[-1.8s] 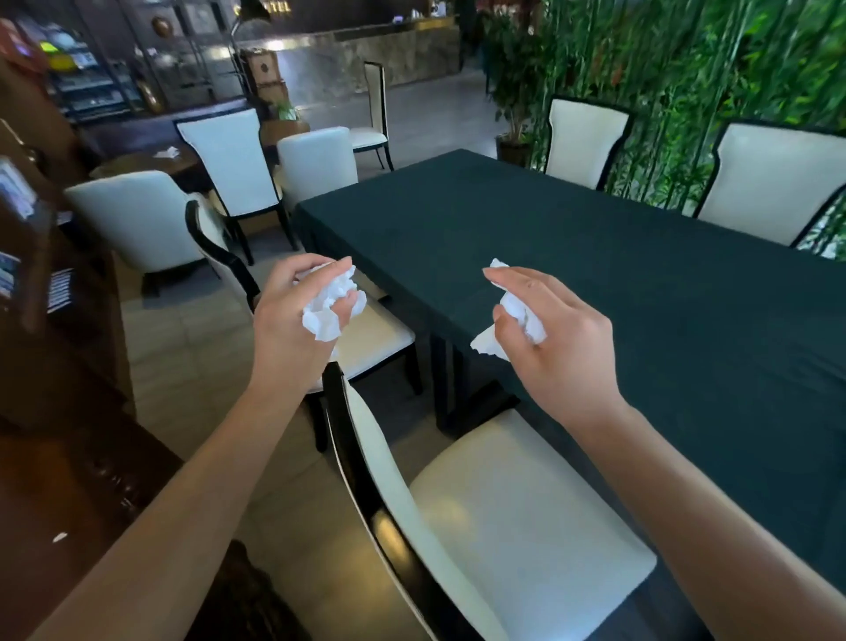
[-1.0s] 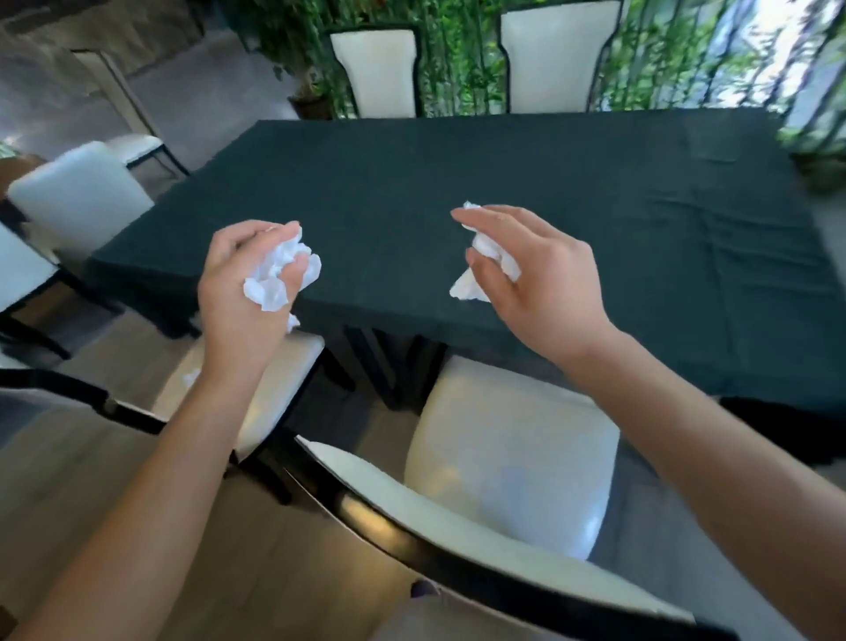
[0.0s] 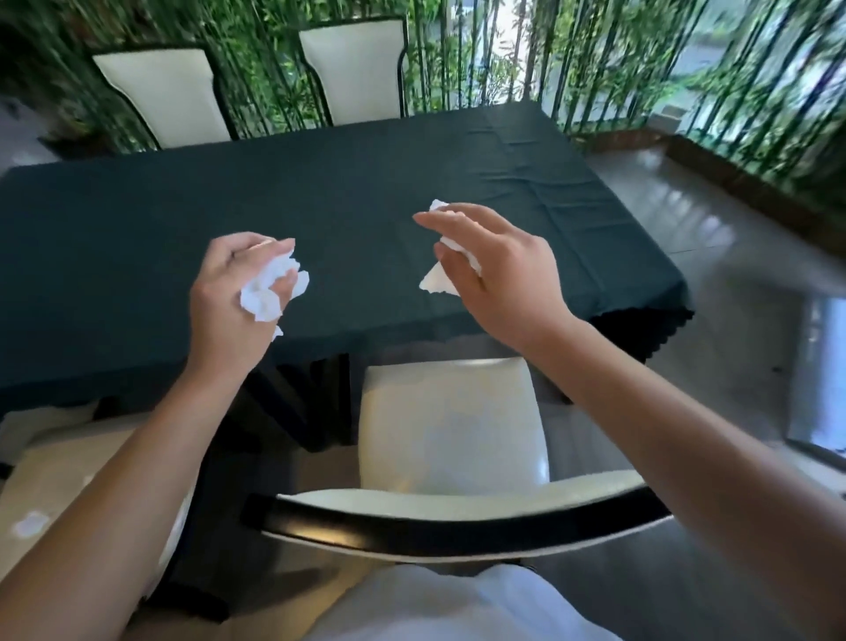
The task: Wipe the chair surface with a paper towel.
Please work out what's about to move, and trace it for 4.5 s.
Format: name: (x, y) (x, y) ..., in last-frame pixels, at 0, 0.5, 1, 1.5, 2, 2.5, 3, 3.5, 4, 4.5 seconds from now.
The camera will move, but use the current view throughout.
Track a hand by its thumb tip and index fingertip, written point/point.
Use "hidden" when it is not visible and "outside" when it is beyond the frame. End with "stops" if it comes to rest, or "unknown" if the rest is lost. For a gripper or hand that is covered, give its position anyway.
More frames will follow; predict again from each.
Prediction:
crumpled white paper towel: (272, 288) (104, 284) outside outside outside outside outside outside outside (28, 520)
crumpled white paper towel: (448, 256) (276, 245) (114, 273) outside outside outside outside outside (35, 455) (77, 476)
left hand: (290, 271)/(291, 247) (120, 262)/(114, 230) outside outside outside outside outside outside (4, 495)/outside (29, 521)/(23, 519)
right hand: (447, 237)/(424, 212) (271, 226)/(245, 194) (96, 255)/(57, 223) outside outside outside outside outside (35, 456)/(27, 461) (77, 477)/(73, 475)

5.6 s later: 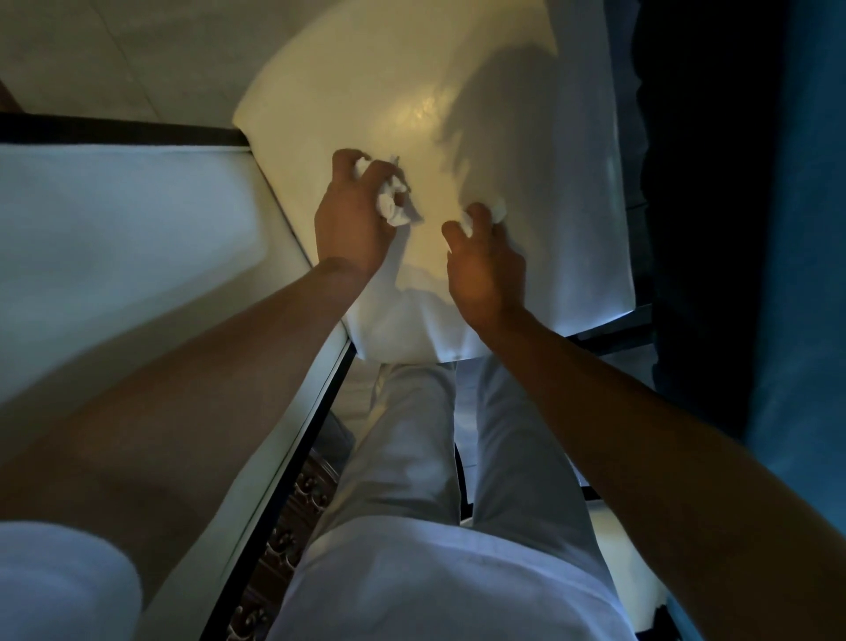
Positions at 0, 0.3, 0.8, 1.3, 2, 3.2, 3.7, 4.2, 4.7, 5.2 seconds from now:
crumpled white paper towel: (389, 196) (387, 228) (377, 250) outside hidden hidden hidden hidden hidden hidden
crumpled white paper towel: (478, 217) (478, 238) (515, 241) hidden hidden hidden hidden hidden hidden hidden
left hand: (395, 201)/(390, 182) (399, 225)/(388, 208) (398, 252)/(386, 223) unknown
right hand: (467, 262)/(457, 242) (466, 260)/(467, 243) (489, 264)/(493, 234) unknown

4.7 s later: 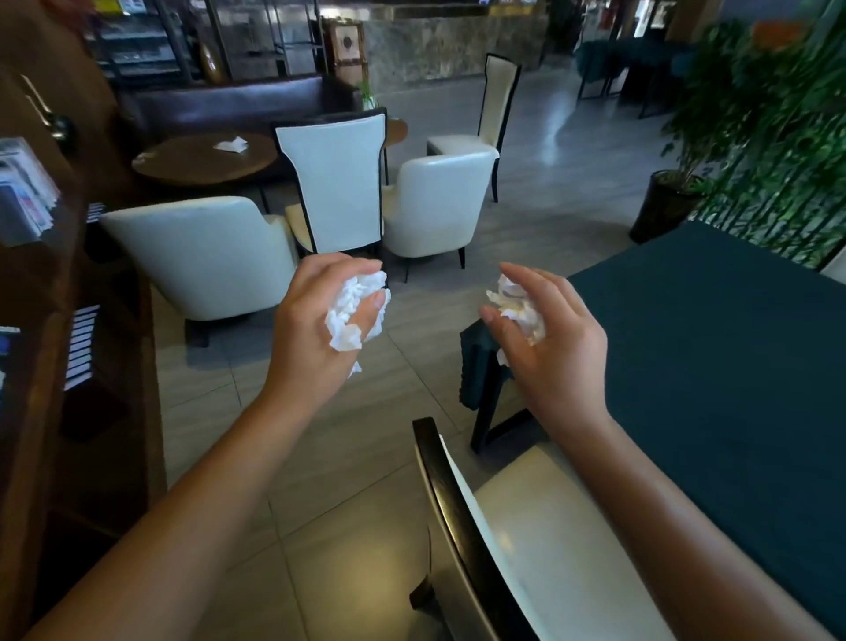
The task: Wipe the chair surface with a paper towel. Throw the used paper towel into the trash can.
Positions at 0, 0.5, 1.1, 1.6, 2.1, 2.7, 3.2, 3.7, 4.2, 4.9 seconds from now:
crumpled white paper towel: (357, 309) (321, 232) (367, 176) (413, 147) (465, 133) (532, 120) (570, 110) (612, 128) (628, 158) (588, 230)
crumpled white paper towel: (516, 311) (440, 252) (448, 192) (466, 162) (502, 148) (554, 137) (574, 134) (615, 146) (612, 172) (566, 239)
left hand: (374, 291)/(371, 270) (333, 221)/(339, 204) (376, 166)/(383, 154) (420, 140)/(426, 134) (472, 127)/(479, 123) (538, 115)/(545, 112) (577, 106)/(584, 101) (618, 127)/(628, 122) (631, 160)/(639, 157) (585, 231)/(588, 236)
right hand: (493, 308)/(510, 271) (424, 247)/(441, 225) (438, 189)/(452, 175) (459, 162)/(469, 153) (499, 147)/(511, 142) (554, 135)/(565, 131) (577, 133)/(589, 129) (619, 145)/(631, 142) (617, 171)/(627, 172) (571, 237)/(573, 243)

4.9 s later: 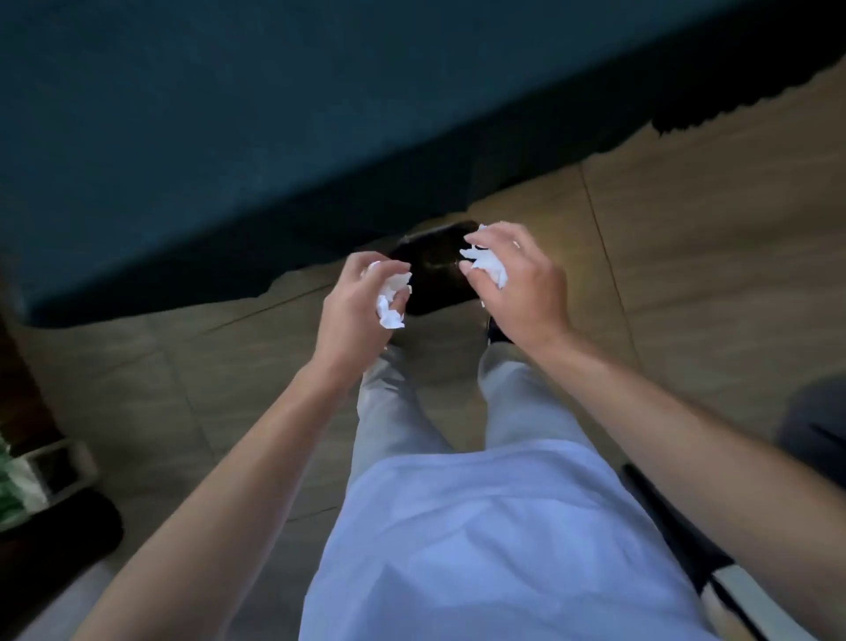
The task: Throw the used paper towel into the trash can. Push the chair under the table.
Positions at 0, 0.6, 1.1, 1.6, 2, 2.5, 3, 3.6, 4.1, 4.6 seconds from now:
crumpled white paper towel: (393, 296) (389, 278) (415, 287) (425, 281) (428, 273) stops
crumpled white paper towel: (485, 263) (445, 281) (455, 276) (446, 264) (451, 264) stops
left hand: (406, 289)/(404, 271) (390, 280)/(395, 269) (420, 289)/(421, 281) (430, 278)/(428, 274) (438, 269)/(428, 270) (440, 270)/(429, 258) (426, 274)/(430, 267) (457, 241)/(440, 187) outside unknown
right hand: (469, 262)/(471, 240) (435, 279)/(441, 266) (448, 276)/(455, 264) (443, 266)/(452, 260) (439, 261)/(454, 253) (450, 267)/(463, 252) (463, 268)/(468, 252) (503, 245)/(528, 180) (119, 238)/outside unknown

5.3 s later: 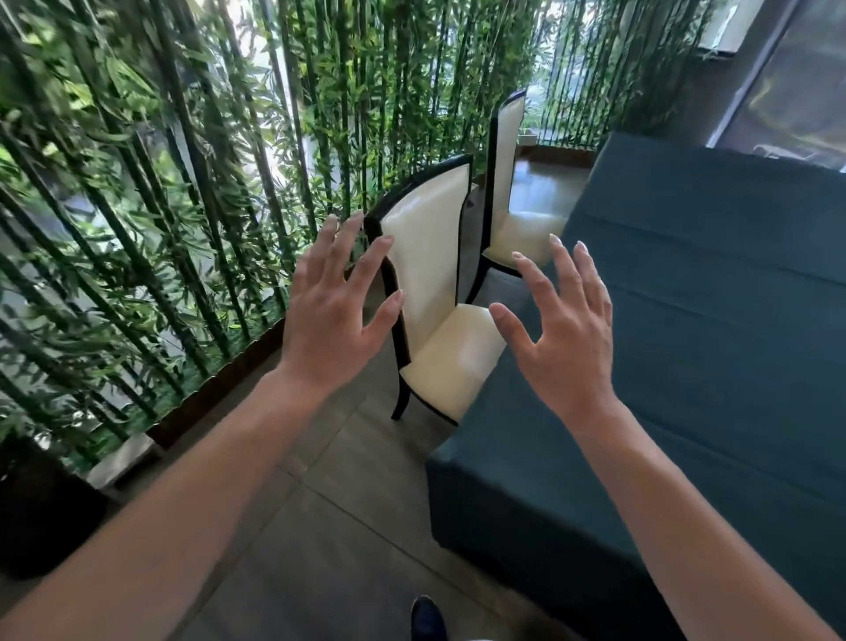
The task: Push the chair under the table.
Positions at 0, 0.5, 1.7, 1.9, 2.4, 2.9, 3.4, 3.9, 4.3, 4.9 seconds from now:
left hand: (396, 286)/(381, 234) (344, 219)/(331, 184) (378, 127)/(383, 111) (392, 129)/(401, 115) (421, 113)/(434, 102) (447, 116)/(463, 105) (432, 132)/(449, 127) (436, 170)/(442, 183) (443, 166)/(450, 178) (444, 166)/(459, 172)
right hand: (499, 301)/(522, 255) (445, 228)/(464, 197) (424, 141)/(446, 138) (428, 141)/(453, 140) (436, 126)/(463, 123) (439, 128)/(464, 128) (392, 143)/(410, 149) (408, 187)/(408, 211) (410, 192)/(413, 206) (407, 186)/(421, 195)

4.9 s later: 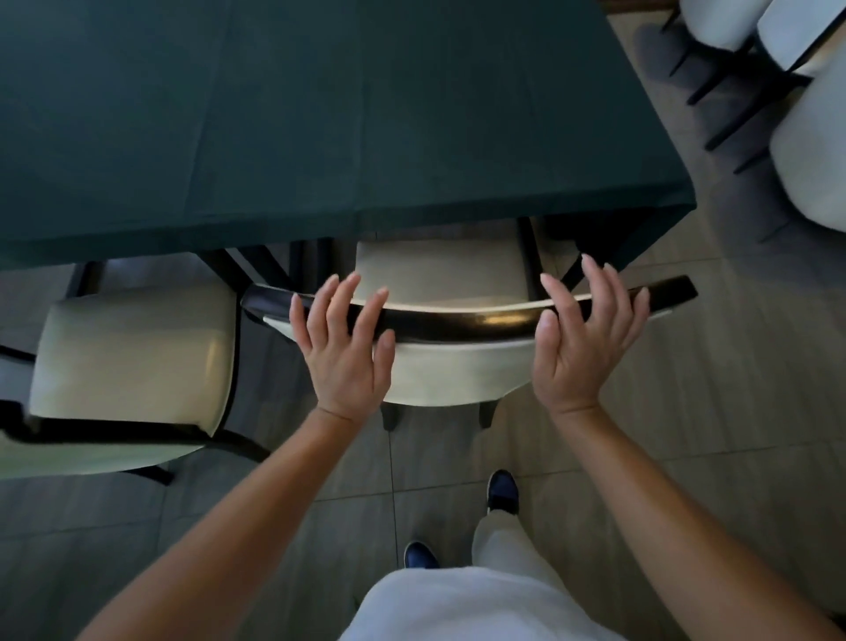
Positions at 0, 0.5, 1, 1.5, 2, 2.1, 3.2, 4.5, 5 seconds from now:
cream chair with black frame: (452, 354) (444, 341) (445, 323) (440, 299) (457, 292) (445, 283) (490, 237) (506, 186) (502, 187)
left hand: (382, 322)/(377, 287) (377, 289)/(370, 260) (385, 248)/(381, 228) (373, 221)/(378, 202) (398, 213)/(398, 190) (379, 205)/(375, 181) (454, 154)/(444, 142) (448, 114)/(443, 106) (345, 147)/(345, 117)
right hand: (564, 311)/(556, 278) (528, 286)/(539, 248) (541, 252)/(560, 212) (527, 223)/(525, 192) (550, 212)/(550, 180) (529, 208)/(525, 178) (583, 131)/(590, 99) (566, 97)/(571, 77) (531, 99)/(524, 67)

